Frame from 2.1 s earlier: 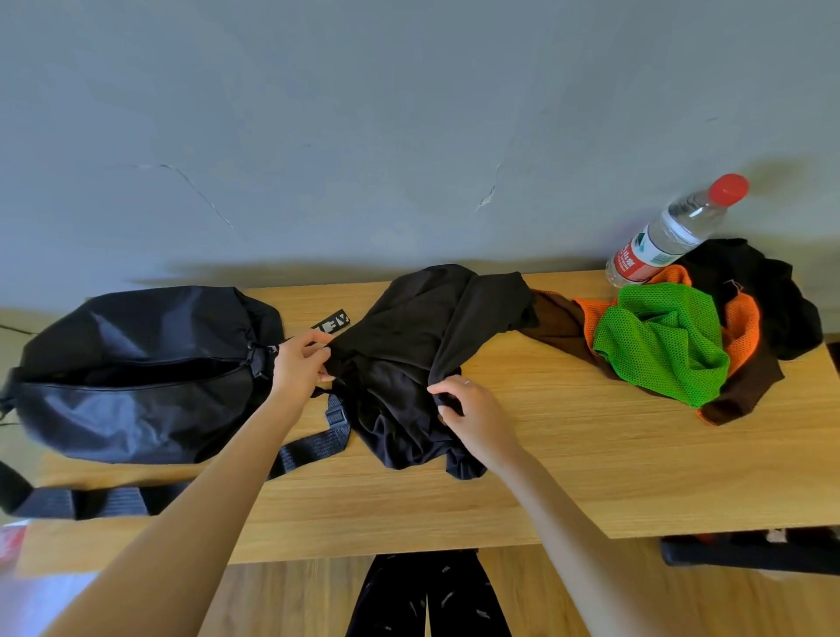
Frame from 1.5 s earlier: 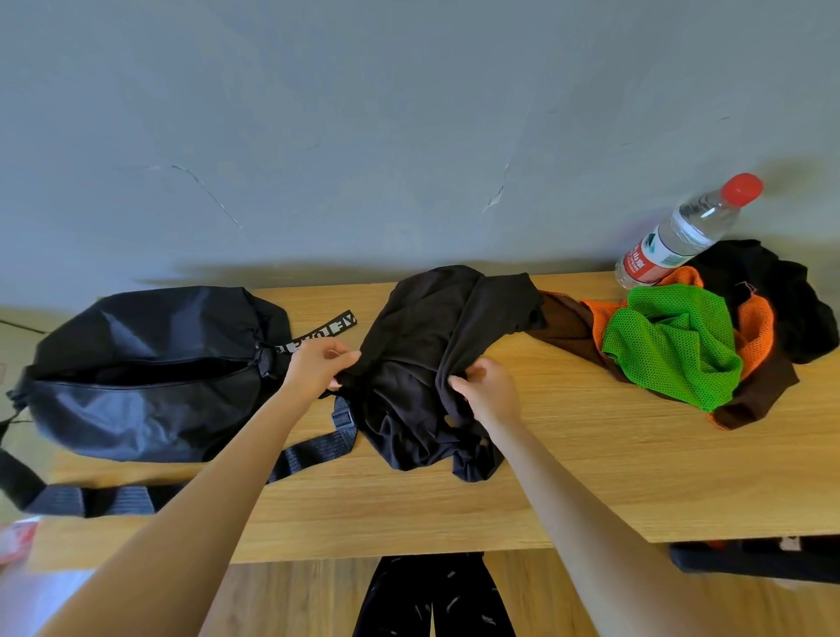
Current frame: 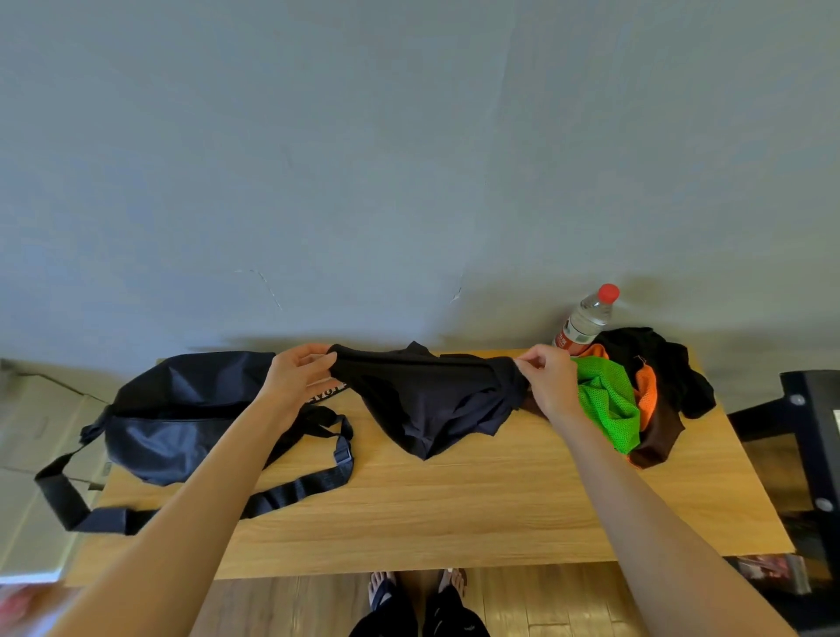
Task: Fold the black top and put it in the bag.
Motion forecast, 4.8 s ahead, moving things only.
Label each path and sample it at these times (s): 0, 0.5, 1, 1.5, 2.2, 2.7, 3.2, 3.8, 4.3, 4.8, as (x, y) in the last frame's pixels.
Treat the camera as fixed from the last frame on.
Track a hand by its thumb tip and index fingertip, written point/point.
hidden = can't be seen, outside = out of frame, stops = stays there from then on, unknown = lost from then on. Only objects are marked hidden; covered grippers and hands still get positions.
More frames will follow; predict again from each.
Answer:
black top with small logo: (428, 391) (433, 371) (440, 368) (439, 354) (440, 342) (451, 311) (462, 281) (475, 298) (463, 350) (455, 395)
left hand: (335, 358)/(338, 352) (327, 332)/(331, 327) (343, 315)/(350, 309) (325, 305)/(329, 298) (293, 295)/(302, 287) (284, 248)/(292, 232) (282, 216)/(286, 197) (293, 230)/(301, 228) (278, 272)/(287, 263) (238, 324)/(249, 317)
right hand: (515, 362)/(514, 366) (537, 335)/(533, 329) (530, 344)/(529, 338) (562, 334)/(552, 321) (604, 298)/(601, 287) (637, 254)/(634, 238) (668, 224)/(668, 216) (678, 248)/(673, 239) (672, 268)/(675, 268) (696, 337)/(698, 341)

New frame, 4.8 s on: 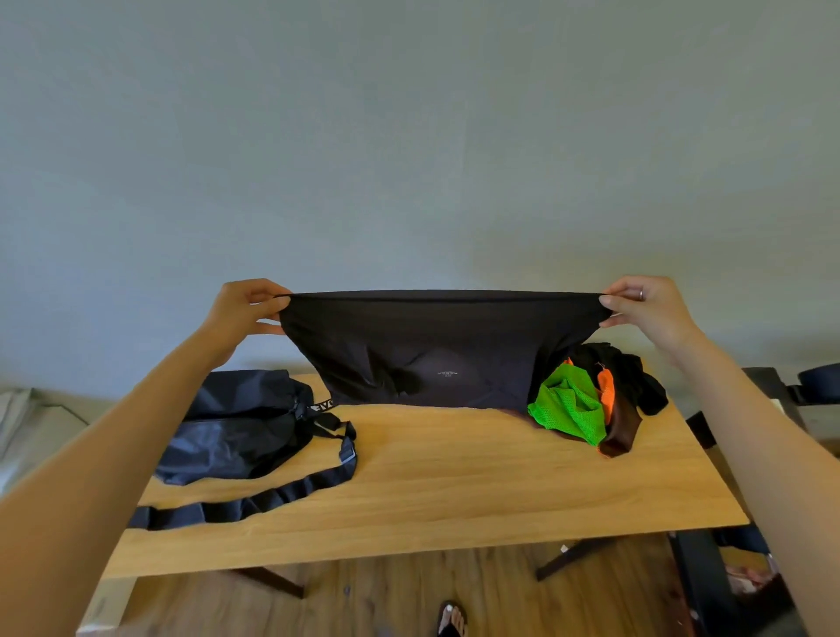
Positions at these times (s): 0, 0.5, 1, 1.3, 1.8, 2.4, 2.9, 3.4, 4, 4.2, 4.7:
black top with small logo: (440, 348) (428, 411) (436, 399) (441, 391) (441, 416) (446, 430) (446, 432) (441, 442) (428, 449) stops
left hand: (286, 301)/(293, 297) (292, 350)/(298, 349) (326, 352)/(329, 349) (339, 358)/(344, 352) (338, 448)/(348, 435) (353, 459)/(362, 447) (416, 451)/(416, 412) (398, 426)/(424, 384) (410, 438)/(408, 396) (407, 436)/(417, 395) (397, 373)/(388, 356)
right hand: (602, 301)/(600, 300) (583, 335)/(581, 335) (541, 334)/(536, 330) (534, 335)/(531, 330) (543, 404)/(538, 398) (534, 434)/(526, 430) (475, 440)/(449, 413) (459, 498)/(455, 453) (451, 462)/(441, 429) (445, 463)/(442, 435) (449, 372)/(455, 360)

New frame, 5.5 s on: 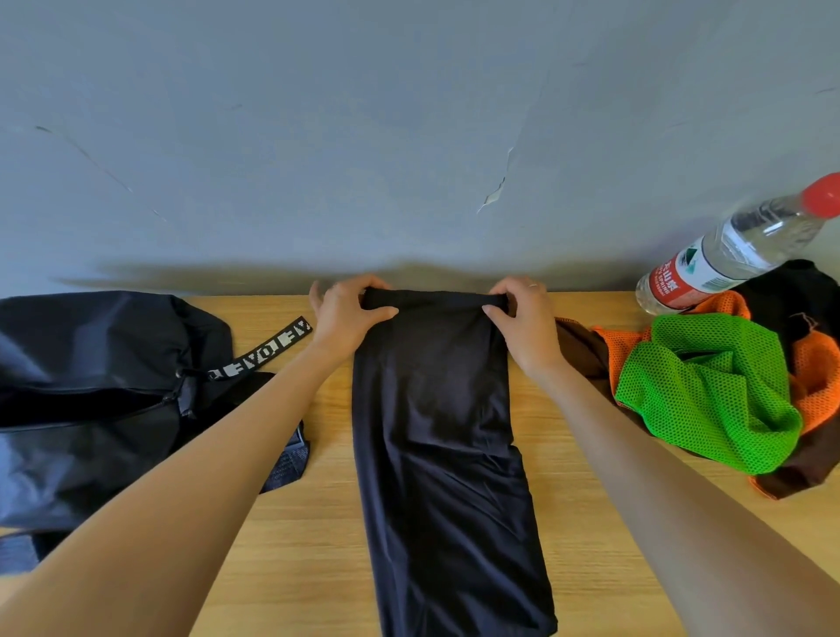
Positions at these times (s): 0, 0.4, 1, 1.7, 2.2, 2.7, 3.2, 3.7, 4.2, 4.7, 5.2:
black top with small logo: (444, 453) (447, 452) (450, 409) (447, 492) (449, 479) (452, 470) (450, 438) (457, 422) (459, 433) (453, 426) (459, 431)
left hand: (393, 302)/(389, 288) (392, 299)/(391, 290) (384, 258)/(384, 244) (372, 538)/(386, 525) (358, 541)/(384, 552) (394, 389)/(386, 355) (395, 358)/(391, 342) (392, 407)/(402, 396) (394, 444)/(399, 421) (429, 382)/(416, 372) (375, 364)/(377, 374)
right hand: (483, 306)/(486, 301) (489, 295)/(490, 270) (532, 252)/(524, 238) (542, 541)/(528, 534) (512, 573)/(507, 564) (513, 397)/(521, 365) (516, 366)/(523, 361) (536, 416)/(546, 410) (536, 466)/(529, 460) (497, 405)/(508, 377) (502, 419)/(510, 406)

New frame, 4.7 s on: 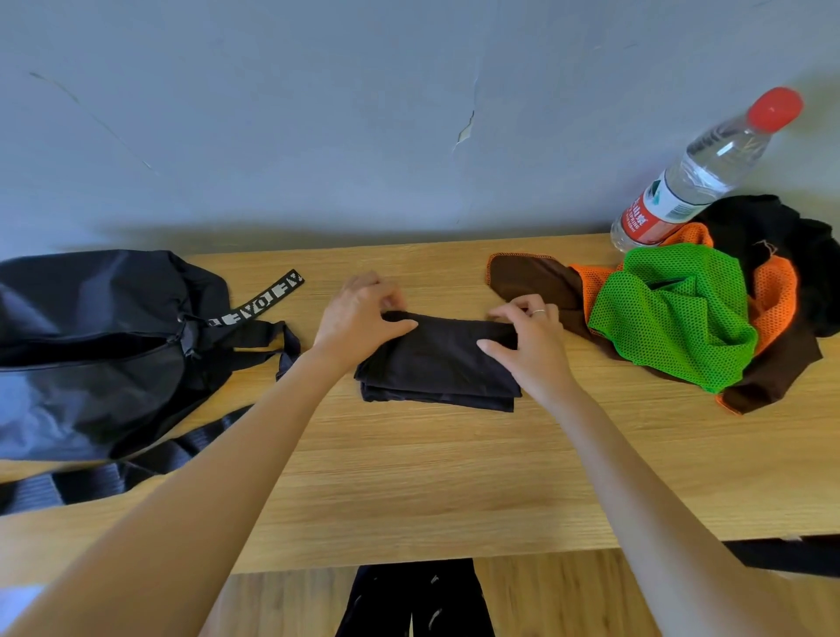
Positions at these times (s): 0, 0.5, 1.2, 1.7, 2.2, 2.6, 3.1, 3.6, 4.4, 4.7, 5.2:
black top with small logo: (438, 360) (443, 361) (447, 353) (460, 352) (457, 349) (455, 344) (376, 307) (13, 299) (10, 380) (3, 384) (14, 392)
left hand: (414, 319)/(402, 311) (363, 304)/(365, 312) (404, 339)/(403, 322) (403, 329)/(396, 314) (389, 334)/(400, 320) (404, 369)/(411, 323) (318, 334)/(325, 277) outside outside outside outside
right hand: (478, 338)/(489, 313) (482, 348)/(490, 335) (493, 336)/(508, 306) (506, 326)/(516, 300) (502, 339)/(502, 311) (498, 359)/(486, 322) (432, 329)/(420, 281) (97, 320)/(67, 257) (74, 395)/(57, 348) (71, 399)/(56, 351) (72, 382)/(65, 333)

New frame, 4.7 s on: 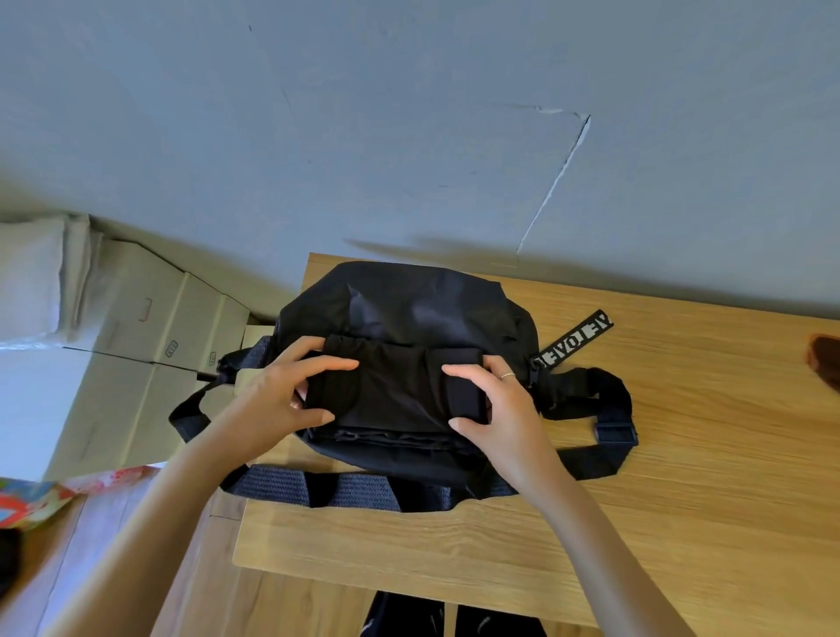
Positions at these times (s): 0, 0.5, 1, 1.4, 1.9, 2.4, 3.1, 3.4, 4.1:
black top with small logo: (395, 391) (407, 402) (397, 398) (395, 398) (398, 403) (387, 403) (365, 400) (352, 392) (353, 397)
black zip bag with strap: (400, 345) (400, 345) (404, 350) (402, 352) (404, 357) (402, 357) (406, 359) (406, 361) (402, 367)
left hand: (333, 416)/(361, 365) (328, 418)/(360, 359) (453, 456)/(455, 396) (451, 453)/(453, 392) (368, 417)/(367, 373) (356, 411)/(358, 367) (289, 384)/(294, 378) (281, 379)/(292, 392) (300, 409)/(301, 410)
right hand: (448, 417)/(440, 367) (467, 405)/(466, 354) (499, 374)/(493, 328) (497, 359)/(494, 317) (443, 356)/(431, 320) (424, 362)/(415, 309) (374, 433)/(332, 387) (382, 412)/(338, 367) (376, 402)/(333, 353)

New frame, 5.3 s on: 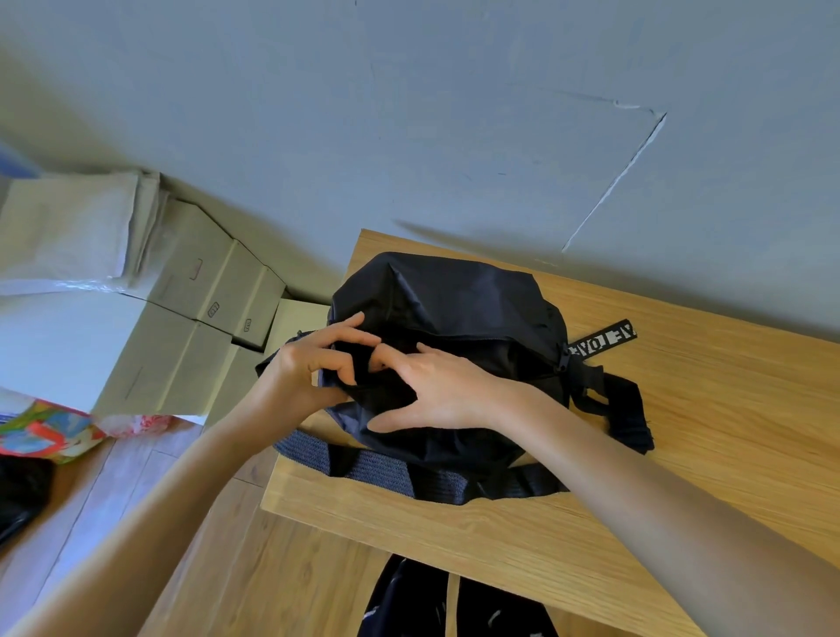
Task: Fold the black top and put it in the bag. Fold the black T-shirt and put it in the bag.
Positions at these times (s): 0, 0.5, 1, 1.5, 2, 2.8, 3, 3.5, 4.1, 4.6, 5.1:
black top with small logo: (400, 384) (414, 381) (477, 407) (489, 388) (504, 387) hidden hidden hidden hidden hidden hidden
black zip bag with strap: (444, 355) (441, 360) (442, 363) (448, 371) (459, 372) (448, 360) (464, 363) (320, 321) (320, 321) hidden hidden
left hand: (353, 392)/(348, 392) (352, 411)/(359, 384) (453, 434)/(509, 377) (460, 385)/(486, 367) (513, 396)/(489, 423) (464, 387)/(470, 389) (483, 393)/(500, 374) outside outside outside outside
right hand: (370, 419)/(366, 364) (422, 422)/(411, 370) (512, 433)/(514, 384) (510, 419)/(523, 402) (524, 427)/(524, 421) (508, 399)/(511, 384) (530, 405)/(536, 379) outside outside outside outside

